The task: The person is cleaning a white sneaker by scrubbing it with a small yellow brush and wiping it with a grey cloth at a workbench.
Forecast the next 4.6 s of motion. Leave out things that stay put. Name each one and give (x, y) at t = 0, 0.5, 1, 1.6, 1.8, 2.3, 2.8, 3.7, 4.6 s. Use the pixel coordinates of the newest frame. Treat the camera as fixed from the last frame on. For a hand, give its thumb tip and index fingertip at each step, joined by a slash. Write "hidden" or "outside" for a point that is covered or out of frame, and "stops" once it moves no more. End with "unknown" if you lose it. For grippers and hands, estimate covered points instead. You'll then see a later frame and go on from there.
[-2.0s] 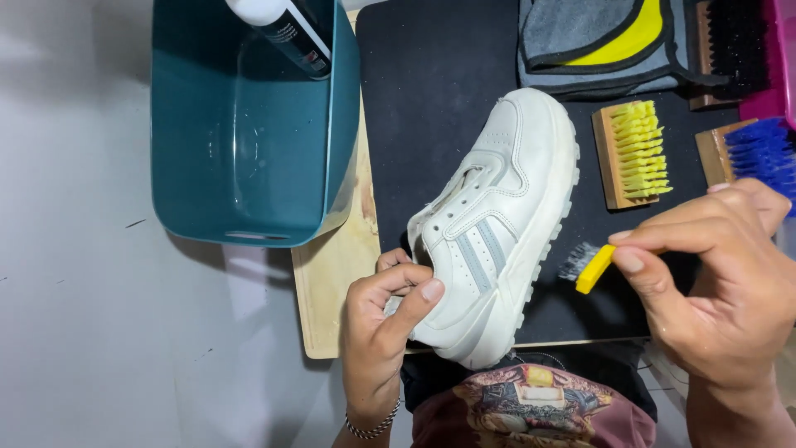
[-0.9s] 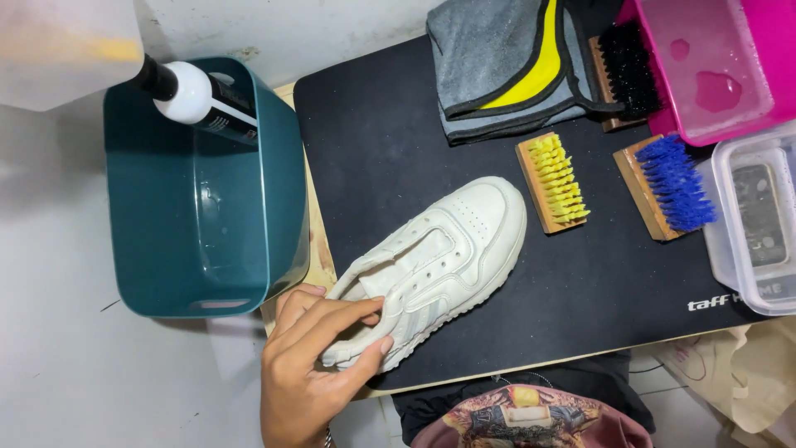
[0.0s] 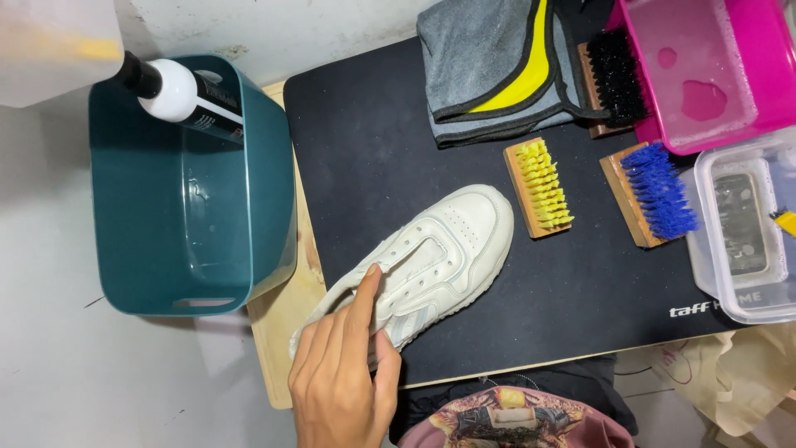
white sneaker with grey stripes: (413, 274) (406, 269) (391, 271) (392, 263) (387, 256) (377, 246) (377, 244) (390, 243) (389, 246)
small yellow long-handled brush: hidden hidden (552, 299) (452, 306) (441, 296) (439, 272) (433, 271) (452, 254) (450, 268)
left hand: (371, 325)/(374, 272) (361, 303)/(353, 265) (342, 289)/(337, 255) (366, 306)/(359, 257) (358, 301)/(347, 263) (353, 299)/(343, 272) (349, 307)/(340, 273) (383, 329)/(390, 292) (360, 324)/(335, 290)

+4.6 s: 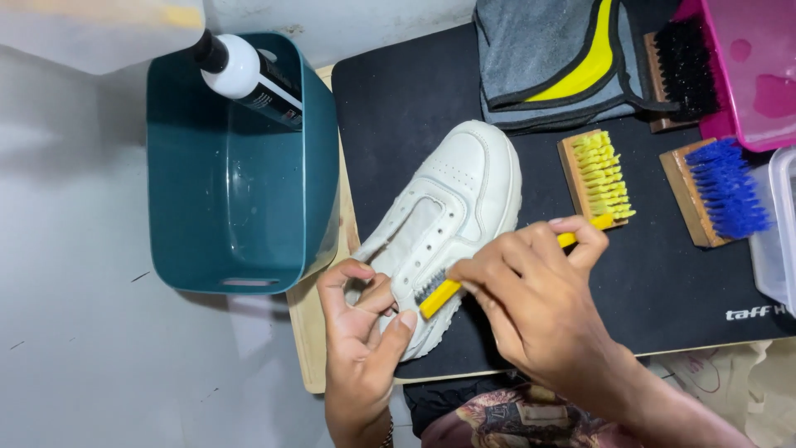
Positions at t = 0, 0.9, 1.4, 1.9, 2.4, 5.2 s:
white sneaker with grey stripes: (442, 234) (412, 223) (406, 224) (408, 228) (413, 227) (426, 225)
small yellow long-handled brush: (510, 258) (453, 304) (439, 291) (448, 289) (450, 287) hidden
left hand: (410, 311)/(384, 276) (394, 280)/(320, 215) (391, 280)/(314, 217) (393, 281)/(324, 218) (396, 281)/(324, 218) (386, 262)/(354, 209)
right hand: (479, 266)/(462, 270) (451, 294)/(455, 301) (439, 282)/(446, 289) (445, 280)/(461, 292) (444, 286)/(462, 300) unknown

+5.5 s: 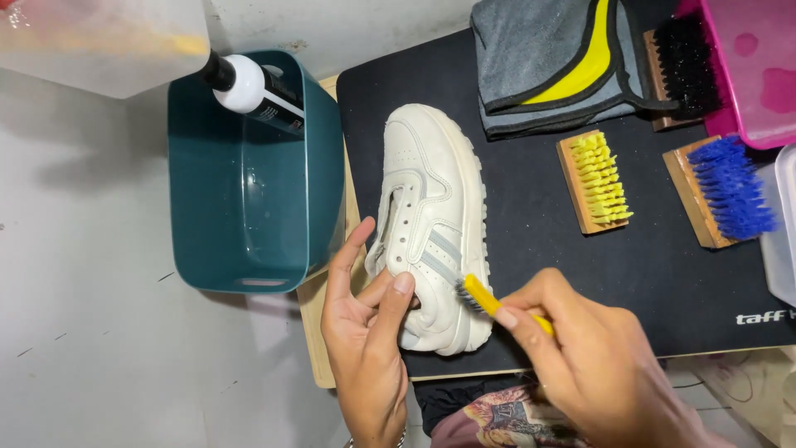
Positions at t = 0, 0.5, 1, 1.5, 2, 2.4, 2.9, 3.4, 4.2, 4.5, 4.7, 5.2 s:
white sneaker with grey stripes: (434, 229) (441, 232) (442, 230) (445, 230) (440, 231) (442, 228) (448, 233) (450, 237) (477, 253) (479, 257) (469, 257) (473, 268)
small yellow long-handled brush: (510, 312) (513, 332) (494, 308) (492, 311) (504, 317) (509, 302) (513, 283) (504, 267) (545, 294) (541, 283) (556, 305) (647, 242)
left hand: (408, 275)/(368, 224) (415, 277)/(378, 225) (417, 275)/(386, 222) (415, 274)/(382, 224) (406, 275)/(369, 222) (404, 267)/(365, 214) (403, 264)/(368, 211) (400, 266)/(365, 213) (463, 290)/(408, 230) (465, 290)/(412, 231) (460, 292)/(404, 229) (447, 303)/(423, 254)
right hand: (515, 317)/(519, 319) (506, 327)/(519, 345) (495, 314)/(498, 327) (486, 316)/(503, 332) (494, 320)/(506, 334) (496, 311)/(505, 321) (501, 288)/(514, 301) (497, 268)/(512, 279) (541, 297)/(557, 316) (541, 287)/(549, 294) (550, 307)/(559, 317) (614, 244)/(599, 250)

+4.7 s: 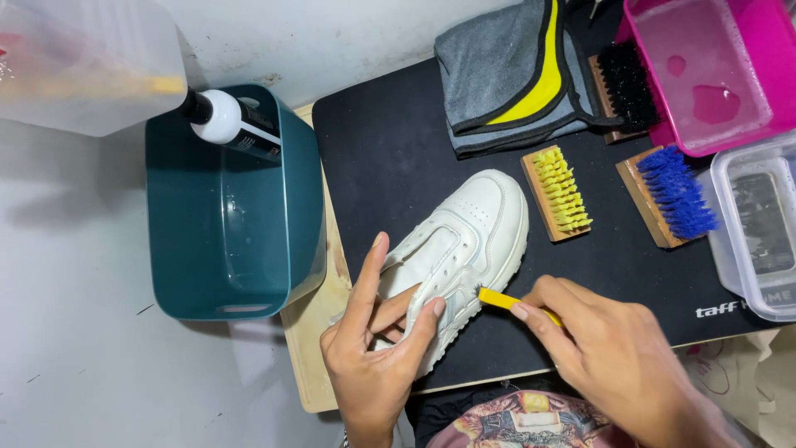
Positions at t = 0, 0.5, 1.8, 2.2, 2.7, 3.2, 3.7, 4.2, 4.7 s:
white sneaker with grey stripes: (443, 269) (447, 279) (458, 283) (458, 290) (464, 283) (482, 283) (473, 267) (466, 260) (463, 254)
small yellow long-handled brush: (529, 310) (601, 245) (573, 282) (541, 303) (629, 285) (617, 291) (625, 291) (618, 304) outside
left hand: (436, 302)/(379, 246) (425, 314)/(398, 268) (463, 334)/(453, 323) (460, 336)/(453, 323) (434, 314)/(452, 314) (435, 273)/(445, 262) (411, 321)/(384, 288) (495, 338)/(453, 259) (497, 341)/(467, 265)
right hand: (524, 312)/(533, 321) (572, 248)/(560, 254) (526, 298)/(520, 298) (509, 309)/(505, 313) (640, 272)/(629, 261) (564, 363)/(570, 282) (576, 334)/(597, 305) (591, 333)/(581, 293) outside

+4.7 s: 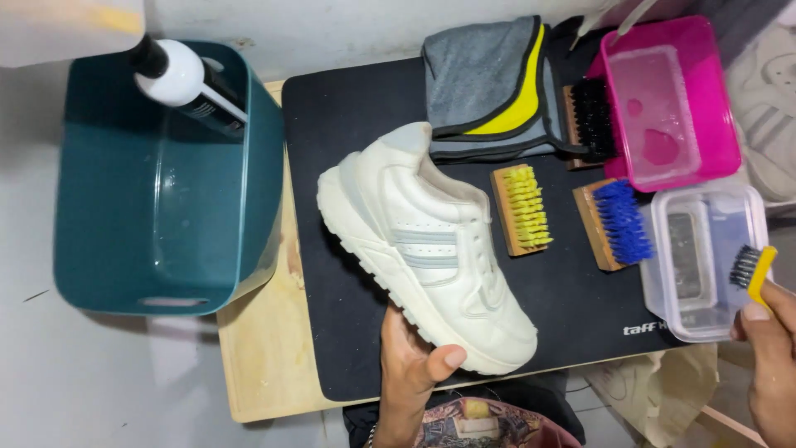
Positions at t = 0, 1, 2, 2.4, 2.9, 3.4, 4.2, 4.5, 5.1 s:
white sneaker with grey stripes: (425, 256) (392, 281) (375, 295) (369, 303) (370, 303) (372, 305) (375, 305) (378, 307) (370, 314)
small yellow long-handled brush: (759, 296) (587, 340) (545, 321) (578, 294) (557, 294) (583, 281) (579, 298) (575, 305) (576, 306)
left hand: (456, 348)/(425, 268) (462, 356)/(398, 285) (472, 343)/(421, 293) (465, 337)/(410, 290) (466, 336)/(415, 289) (468, 334)/(407, 285) (452, 349)/(360, 292) (418, 348)/(374, 301) (414, 337)/(385, 317)
right hand: (743, 308)/(738, 283) (584, 342)/(577, 339) (515, 310)/(514, 327) (535, 288)/(532, 304) (521, 293)/(519, 308) (529, 282)/(524, 297) (537, 290)/(533, 303) (537, 299)/(527, 313) (524, 298)/(521, 314)

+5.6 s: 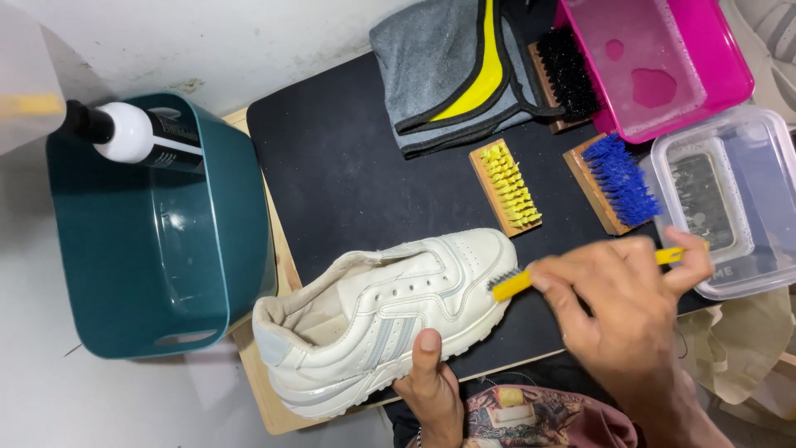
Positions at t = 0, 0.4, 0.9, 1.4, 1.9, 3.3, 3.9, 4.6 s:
white sneaker with grey stripes: (381, 319) (383, 322) (385, 321) (379, 320) (376, 323) (372, 323) (372, 326) (370, 331)
small yellow long-handled brush: (585, 269) (561, 283) (578, 262) (574, 260) (541, 275) (548, 310) (530, 315) (551, 292)
left hand: (427, 334)/(428, 343) (435, 338)/(440, 373) (430, 336)/(411, 322) (428, 335)/(401, 326) (426, 336)/(367, 308) (402, 332)/(338, 315) (383, 383)/(359, 323) (362, 388)/(338, 317)
right hand: (523, 276)/(524, 289) (509, 282)/(509, 297) (517, 276)/(510, 286) (517, 275)/(510, 287) (501, 291)/(501, 297) (507, 303)/(509, 306) (480, 322)/(481, 327) (500, 301)/(498, 308)

